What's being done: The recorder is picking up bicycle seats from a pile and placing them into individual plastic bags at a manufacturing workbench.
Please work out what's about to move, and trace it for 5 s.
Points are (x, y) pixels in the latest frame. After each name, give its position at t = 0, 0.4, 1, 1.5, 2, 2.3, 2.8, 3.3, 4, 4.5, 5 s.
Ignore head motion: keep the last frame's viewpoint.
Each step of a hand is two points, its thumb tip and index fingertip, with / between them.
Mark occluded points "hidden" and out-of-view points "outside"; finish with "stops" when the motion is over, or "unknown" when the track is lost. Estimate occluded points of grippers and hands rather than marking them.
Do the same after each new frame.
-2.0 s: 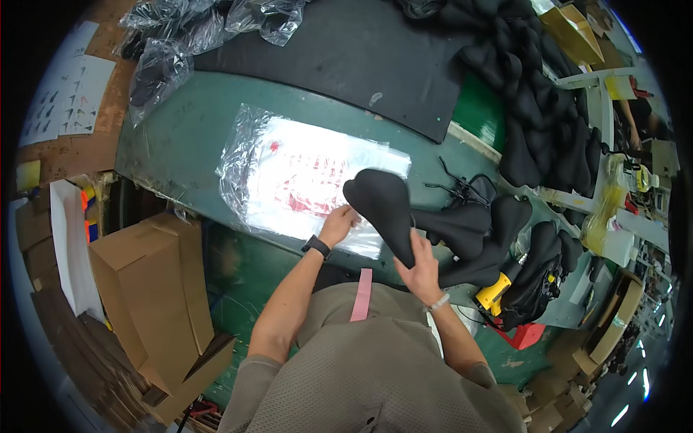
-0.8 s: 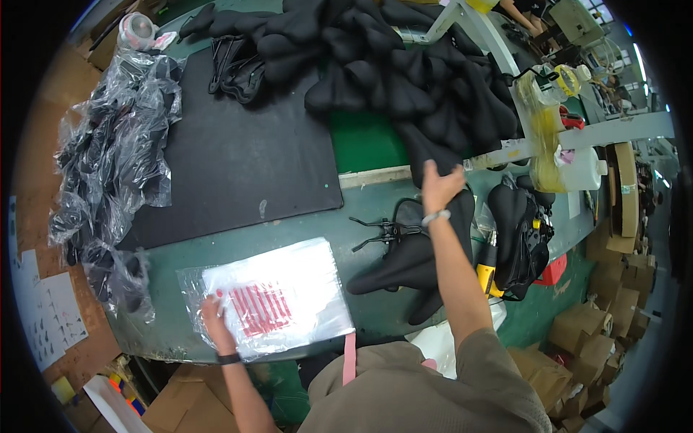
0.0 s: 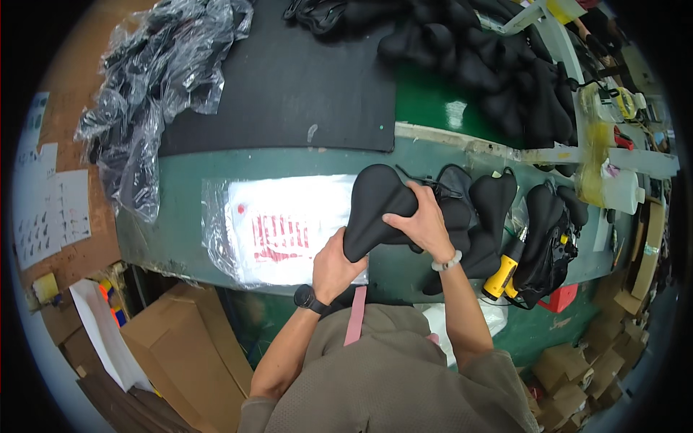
black bicycle seat: (376, 206) (366, 235) (420, 221) (375, 220) (330, 233) (326, 208) (314, 180) (226, 210) (153, 171) stops
clear plastic bag: (290, 229) (290, 229) (290, 229) (296, 231) (292, 244) (310, 212) (314, 180) (226, 208) (151, 175) stops
left hand: (363, 255)/(346, 227) (348, 281)/(331, 250) (361, 247)/(349, 242) (347, 240)/(349, 241) (357, 277)/(359, 271) (347, 298)/(348, 294) (334, 301)/(337, 292) (224, 228)/(240, 219) (313, 215)/(278, 195) (225, 246)/(232, 239) (320, 247)/(305, 226)
right hand: (387, 220)/(410, 183) (393, 203)/(390, 216) (421, 244)/(412, 242) (389, 276)/(404, 235) (370, 283)/(363, 251) (355, 267)/(360, 235) (330, 237)/(334, 218) (321, 233)/(325, 201) (335, 248)/(325, 233) (321, 269)/(320, 237) (380, 134)/(384, 138)

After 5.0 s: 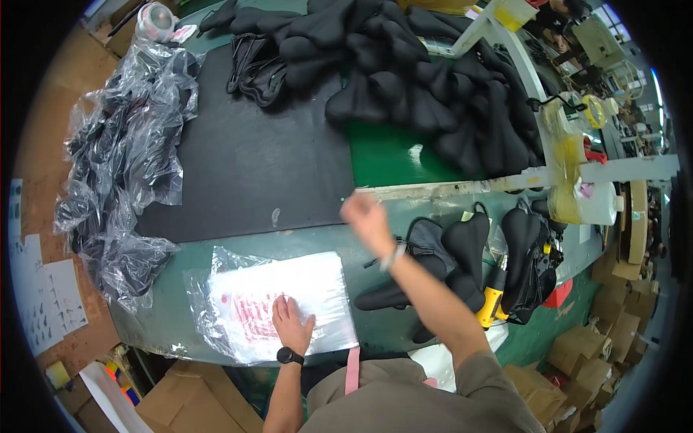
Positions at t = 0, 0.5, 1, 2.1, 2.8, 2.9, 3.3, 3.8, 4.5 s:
black bicycle seat: (357, 101) (348, 138) (310, 200) (346, 306) (312, 294) (313, 293) (296, 258) (133, 262) (133, 262)
black bicycle seat: hidden hidden hidden hidden hidden hidden hidden (429, 166) (369, 259)
clear plastic bag: (281, 306) (281, 306) (281, 306) (288, 303) (282, 308) (303, 294) (302, 262) (133, 266) (133, 266)
left hand: (310, 318)/(293, 302) (312, 323)/(301, 315) (321, 320)/(305, 313) (300, 298)/(309, 301) (334, 329)/(336, 325) (356, 348)/(356, 344) (292, 333)/(299, 323) (265, 292)/(263, 286) (314, 309)/(284, 298)
right hand: (348, 206)/(353, 208) (377, 142)/(372, 140) (327, 183)/(342, 166) (373, 340)/(383, 307) (350, 339)/(350, 310) (347, 333)/(346, 313) (305, 330)/(306, 327) (383, 146)/(381, 157) (397, 265)/(388, 251)

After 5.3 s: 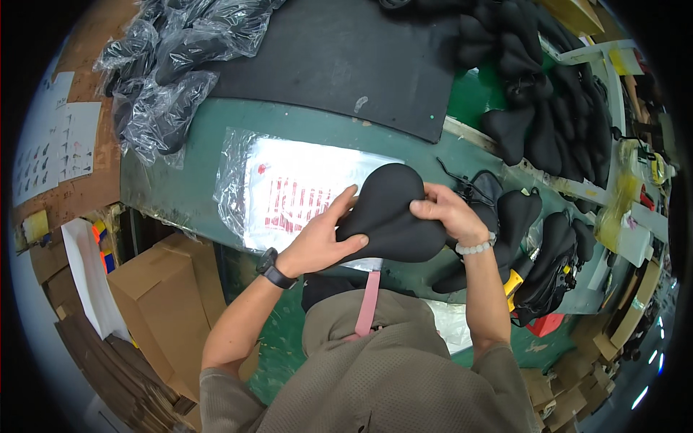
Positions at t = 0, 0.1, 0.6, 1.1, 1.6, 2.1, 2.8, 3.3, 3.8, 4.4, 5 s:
black bicycle seat: (392, 216) (396, 209) (380, 202) (402, 155) (412, 162) (373, 221) (258, 200) (173, 110) stops
black bicycle seat: (507, 130) (507, 130) (507, 130) (507, 130) (507, 130) (507, 130) (507, 130) (507, 130) (453, 104) (454, 163) (360, 210)
clear plastic bag: (309, 195) (309, 195) (309, 195) (309, 195) (323, 203) (319, 199) (264, 197) (168, 118) stops
left hand: (367, 240)/(350, 189) (357, 246)/(343, 206) (347, 245)/(332, 216) (380, 225)/(370, 217) (362, 220)/(362, 221) (324, 199)/(334, 200) (266, 226)/(280, 222) (268, 199)/(261, 191) (367, 227)/(363, 227) (353, 209)/(356, 215) (389, 255)/(391, 247)
right hand: (413, 204)/(402, 197) (416, 196)/(404, 193) (401, 208)/(406, 198) (397, 204)/(404, 191) (409, 216)/(420, 193) (391, 264)/(403, 232) (295, 265)/(296, 242) (486, 123)/(493, 95) (476, 129)/(486, 97) (450, 189)/(438, 187) (388, 267)/(395, 232)

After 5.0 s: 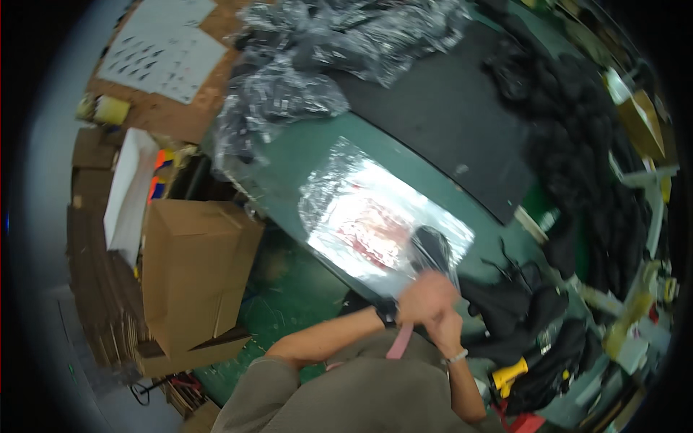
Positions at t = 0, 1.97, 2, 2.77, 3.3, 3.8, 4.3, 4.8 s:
black bicycle seat: hidden (476, 246) (475, 251) (465, 269) (418, 253) (446, 222) (356, 82) hidden
black bicycle seat: (563, 247) (563, 247) (563, 247) (563, 247) (563, 247) (563, 247) (564, 242) (537, 203)
clear plastic bag: hidden (403, 233) (403, 233) (390, 237) (412, 240) (453, 226) (351, 81) hidden
left hand: (438, 301)/(442, 294) (456, 291)/(452, 262) (452, 297)/(452, 269) (412, 270)/(413, 270) (434, 307)/(440, 304) (428, 278)/(421, 264) (338, 115)/(338, 112) (420, 278)/(415, 265)
right hand: (427, 313)/(445, 285) (477, 269)/(474, 260) (472, 275)/(466, 268) (446, 317)/(470, 293) (425, 309)/(443, 278) (428, 283)/(450, 263) (560, 235)/(576, 233) (525, 222)/(526, 206)

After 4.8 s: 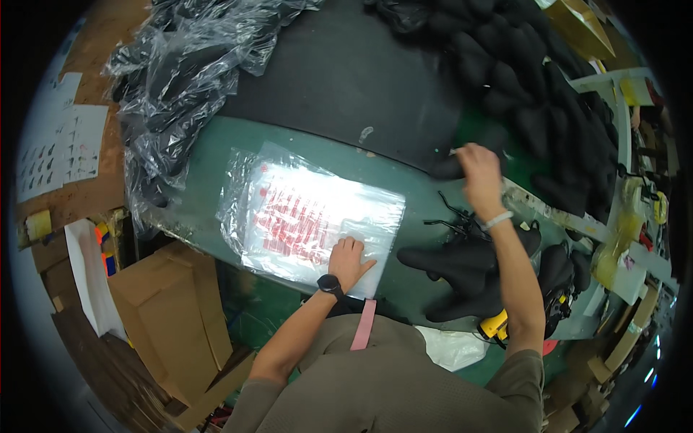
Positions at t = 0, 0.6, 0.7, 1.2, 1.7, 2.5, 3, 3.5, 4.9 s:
black bicycle seat: (468, 155) (439, 143) (435, 142) (358, 249) (364, 214) (181, 77) hidden hidden hidden
black bicycle seat: hidden hidden hidden hidden hidden (515, 93) (509, 86) (469, 135) (415, 246)
clear plastic bag: (322, 227) (328, 229) (326, 228) (319, 228) (357, 216) (180, 82) hidden hidden hidden
left hand: (369, 259)/(359, 248) (355, 249)/(352, 249) (350, 246)/(350, 247) (325, 229)/(329, 232) (376, 320)/(380, 313) (308, 174)/(278, 145) (259, 234)/(258, 239) (330, 219)/(320, 208) (367, 230)/(370, 236)
right hand: (465, 171)/(461, 153) (426, 175)/(431, 173) (420, 176)/(420, 176) (383, 285)/(392, 251) (394, 252)/(385, 254) (470, 125)/(501, 115) (492, 90)/(513, 71) (459, 126)/(476, 108) (422, 293)/(430, 266)

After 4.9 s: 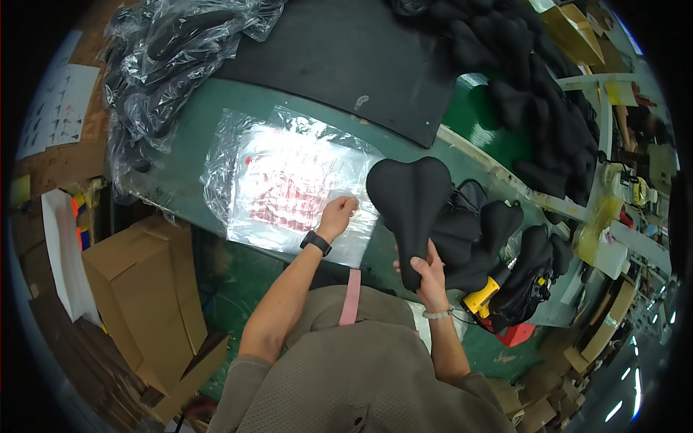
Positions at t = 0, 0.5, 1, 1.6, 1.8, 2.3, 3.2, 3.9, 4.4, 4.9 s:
black bicycle seat: (409, 204) (384, 220) (442, 216) (378, 216) (374, 220) (330, 197) (195, 125) (201, 122) stops
black bicycle seat: (468, 49) (468, 49) (468, 49) (468, 49) (468, 49) (468, 49) (468, 49) (420, 73) (385, 143) (383, 144)
clear plastic bag: (303, 195) (302, 191) (302, 191) (304, 195) (311, 196) (319, 189) (201, 129) stops
black drawstring seat cover: (466, 198) (466, 198) (466, 198) (466, 198) (466, 198) (466, 198) (466, 198) (466, 198) (469, 197) (461, 183)
left hand: (354, 197)/(356, 204) (376, 218)/(361, 189) (361, 216)/(353, 211) (342, 209)/(343, 214) (309, 197)/(317, 193) (366, 243)/(368, 239) (190, 159)/(201, 157) (355, 227)/(346, 216) (361, 148)/(338, 132) (364, 157)/(343, 153)
right hand: (413, 256)/(418, 232) (403, 274)/(409, 239) (441, 261)/(440, 242) (386, 265)/(407, 230) (386, 264)/(402, 231) (355, 254)/(365, 218) (381, 163)/(387, 153) (418, 106)/(424, 83) (444, 208)/(456, 187) (451, 166)/(454, 141)

